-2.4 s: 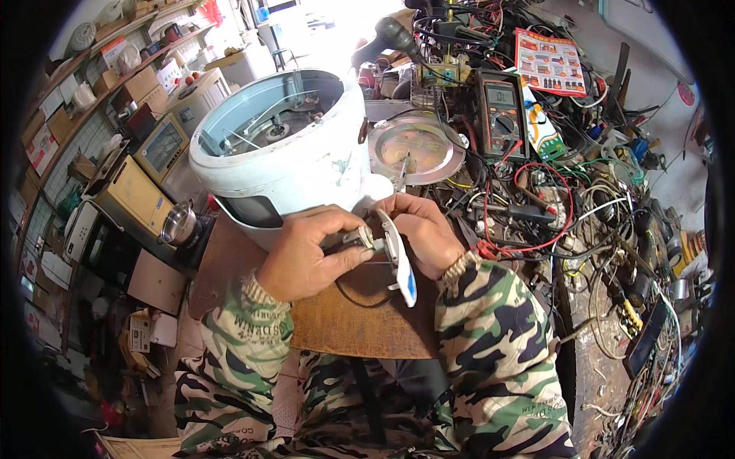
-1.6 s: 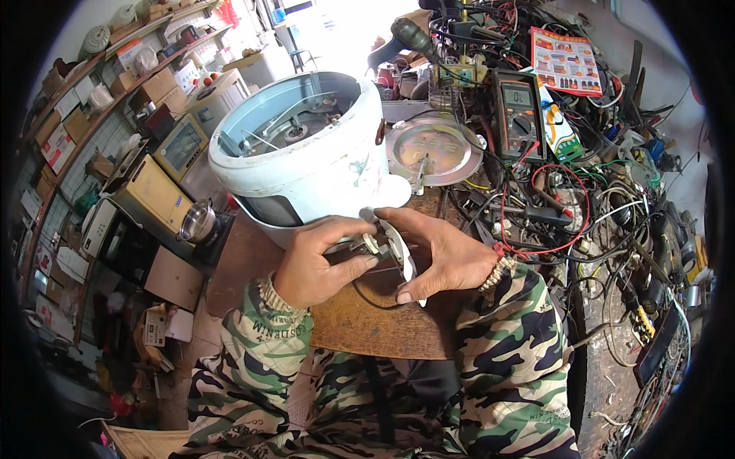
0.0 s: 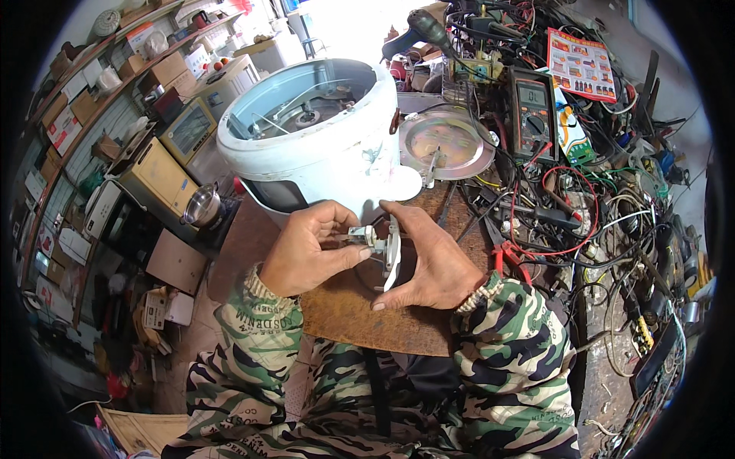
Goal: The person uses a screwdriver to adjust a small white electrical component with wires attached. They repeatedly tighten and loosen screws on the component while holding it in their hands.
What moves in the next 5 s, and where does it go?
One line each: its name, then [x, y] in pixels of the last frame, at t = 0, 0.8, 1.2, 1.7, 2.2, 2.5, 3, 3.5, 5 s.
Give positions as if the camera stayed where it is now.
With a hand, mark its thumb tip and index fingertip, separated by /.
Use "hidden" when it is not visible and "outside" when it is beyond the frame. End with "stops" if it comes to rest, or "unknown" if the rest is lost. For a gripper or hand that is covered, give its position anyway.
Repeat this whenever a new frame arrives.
white and blue switch panel assembly with wires: [382, 249] [385, 263] [383, 263] [386, 269] [387, 264] [383, 264] [385, 263] [385, 261] [372, 270]
red-handled screwdriver: [443, 216] [443, 216] [443, 216] [430, 221] [475, 212] [471, 231] [471, 232] [457, 229] [419, 244]
left hand: [365, 253]/[365, 227] [364, 268]/[366, 247] [364, 267]/[366, 249] [369, 273]/[370, 254] [365, 268]/[367, 248] [362, 268]/[363, 247] [362, 266]/[363, 245] [363, 265]/[363, 246] [357, 254]/[360, 244]
right hand: [379, 303]/[390, 203] [466, 194]/[468, 193] [462, 196]/[467, 193] [431, 240]/[459, 237] [498, 205]/[496, 215] [478, 218]/[477, 233] [475, 223]/[476, 233] [465, 223]/[475, 230] [463, 245]/[470, 249]

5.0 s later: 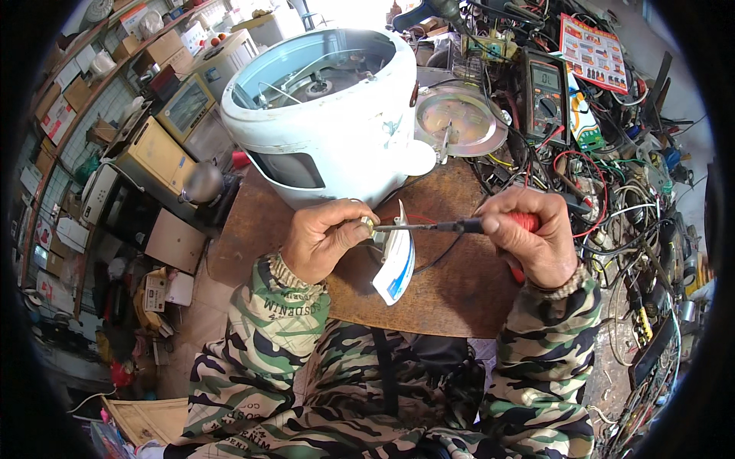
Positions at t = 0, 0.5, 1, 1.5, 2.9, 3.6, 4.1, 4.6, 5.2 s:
white and blue switch panel assembly with wires: [388, 249] [371, 259] [381, 262] [383, 264] [400, 268] [364, 241] [349, 243] [357, 250] [353, 251]
red-handled screwdriver: [465, 226] [445, 249] [452, 250] [451, 255] [462, 255] [502, 265] [472, 210] stops
black-handled nut driver: [556, 198] [556, 198] [556, 198] [556, 198] [556, 198] [556, 198] [572, 176] [589, 150] [682, 178]
left hand: [373, 231]/[375, 221] [361, 239]/[365, 229] [370, 252]/[371, 237] [372, 248]/[375, 231] [379, 256]/[384, 230] [349, 235]/[351, 215] [339, 238]/[342, 218] [349, 250]/[350, 225] [358, 245]/[355, 217]
right hand: [486, 225]/[491, 229] [461, 271]/[481, 261] [462, 256]/[481, 261] [456, 271]/[481, 275] [438, 285]/[441, 257] [475, 275]/[494, 259] [536, 194]/[540, 185] [567, 162]/[563, 150] [673, 186]/[676, 166]

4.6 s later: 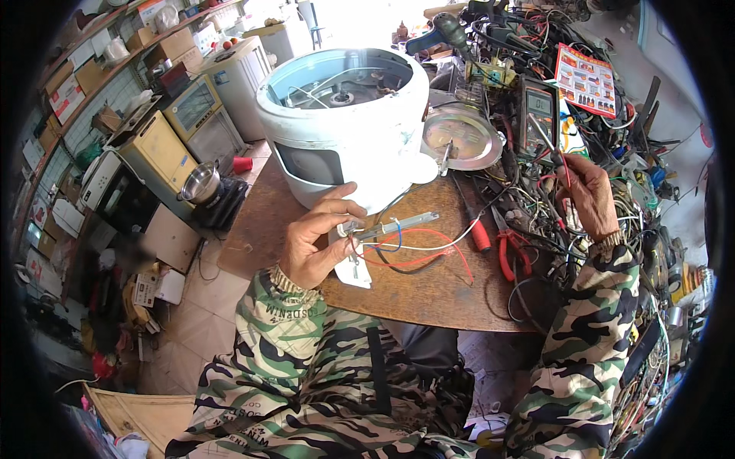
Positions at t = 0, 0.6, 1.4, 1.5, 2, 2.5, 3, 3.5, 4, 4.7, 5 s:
black-handled nut driver: [562, 161] [650, 180] [436, 235] [435, 236] [432, 240] [435, 238] [426, 232] [431, 220] [428, 223] [433, 215] [502, 180]
left hand: [349, 246]/[350, 224] [357, 242]/[354, 217] [363, 253]/[367, 229] [363, 253]/[367, 230] [363, 242]/[374, 227] [367, 233]/[376, 222] [362, 224]/[372, 216] [358, 219]/[368, 211] [356, 219]/[365, 211] [357, 221]/[362, 212] [370, 219]/[368, 208]
right hand: [542, 172]/[539, 162] [643, 189]/[646, 171] [452, 242]/[455, 229] [451, 242]/[453, 231] [447, 239]/[450, 250] [445, 247]/[454, 249] [460, 246]/[452, 221] [453, 229]/[455, 207] [454, 222]/[456, 212] [468, 209]/[463, 202] [521, 181]/[519, 177]

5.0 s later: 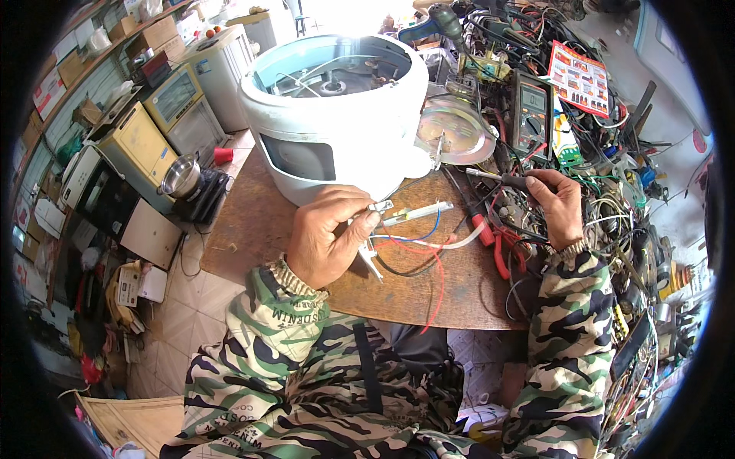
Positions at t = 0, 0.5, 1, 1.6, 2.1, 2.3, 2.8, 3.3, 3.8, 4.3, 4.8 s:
white and blue switch panel assembly with wires: [367, 238] [395, 251] [378, 257] [381, 250] [385, 250] [383, 251] stops
black-handled nut driver: [513, 181] [521, 199] stops
left hand: [377, 216]/[374, 204] [386, 214]/[379, 215] [374, 229]/[367, 219] [397, 258]/[374, 223] [383, 242]/[372, 225] [377, 244]/[374, 226] [388, 251]/[385, 232] [388, 249]/[383, 234] [382, 252]/[384, 236] [392, 248]/[387, 233] [387, 245]/[389, 229]
right hand: [531, 183]/[528, 178] [430, 231]/[430, 221] [395, 230]/[378, 213] [401, 227]/[390, 215] [406, 234]/[397, 221] [407, 235]/[399, 221] [405, 244]/[402, 230] [408, 241]/[405, 229] [410, 241]/[407, 233] [411, 244]/[406, 230] [411, 240]/[406, 226]

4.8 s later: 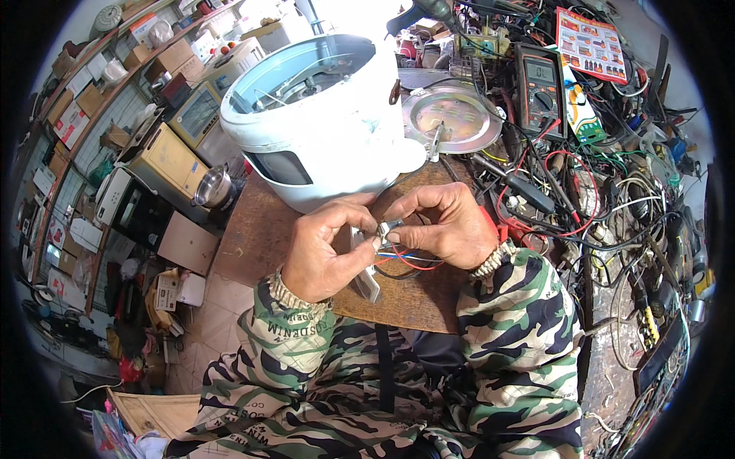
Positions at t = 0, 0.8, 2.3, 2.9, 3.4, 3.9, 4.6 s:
white and blue switch panel assembly with wires: [367, 256] [390, 250] [396, 235] [391, 239] [382, 243] [376, 246] [368, 249]
left hand: [372, 244]/[373, 227] [381, 225]/[388, 196] [383, 214]/[384, 190] [376, 223]/[374, 193] [361, 231]/[359, 204] [351, 237]/[363, 210] [355, 238]/[359, 216]
right hand: [392, 238]/[387, 224] [401, 222]/[398, 211] [419, 221]/[420, 217] [415, 229]/[421, 219] [404, 241]/[404, 230] [399, 250]/[403, 238] [393, 255]/[398, 243]

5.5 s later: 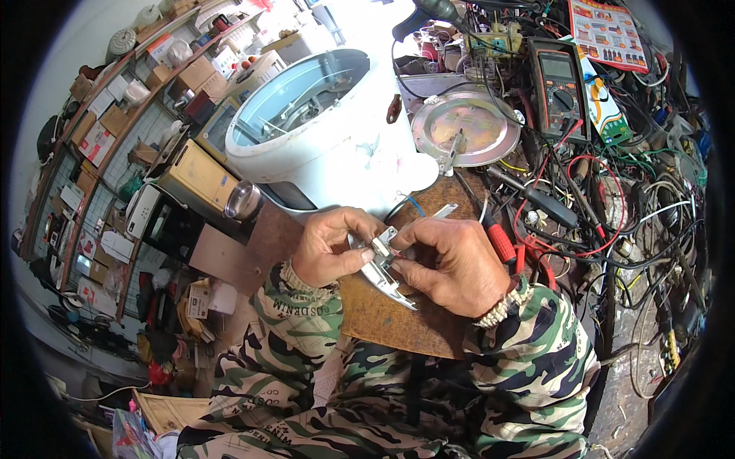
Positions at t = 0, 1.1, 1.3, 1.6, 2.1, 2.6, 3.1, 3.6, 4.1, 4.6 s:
white and blue switch panel assembly with wires: [384, 269] [403, 240] [399, 238] [396, 235] [395, 233] [396, 231] [399, 232] [396, 232] [399, 239] [401, 243]
left hand: [368, 257]/[370, 239] [416, 282]/[396, 198] [409, 282]/[397, 198] [404, 272]/[399, 199] [396, 262]/[396, 198] [399, 257]/[397, 200] [401, 257]/[398, 200] [404, 259]/[396, 200] [416, 268]/[399, 200] [420, 272]/[398, 201]
right hand: [405, 266]/[405, 250] [424, 233]/[424, 211] [423, 229]/[419, 217] [422, 224]/[418, 217] [418, 221]/[415, 216] [420, 220]/[417, 217] [420, 219]/[417, 218] [419, 220]/[418, 223] [424, 222]/[418, 219] [428, 222]/[421, 217]

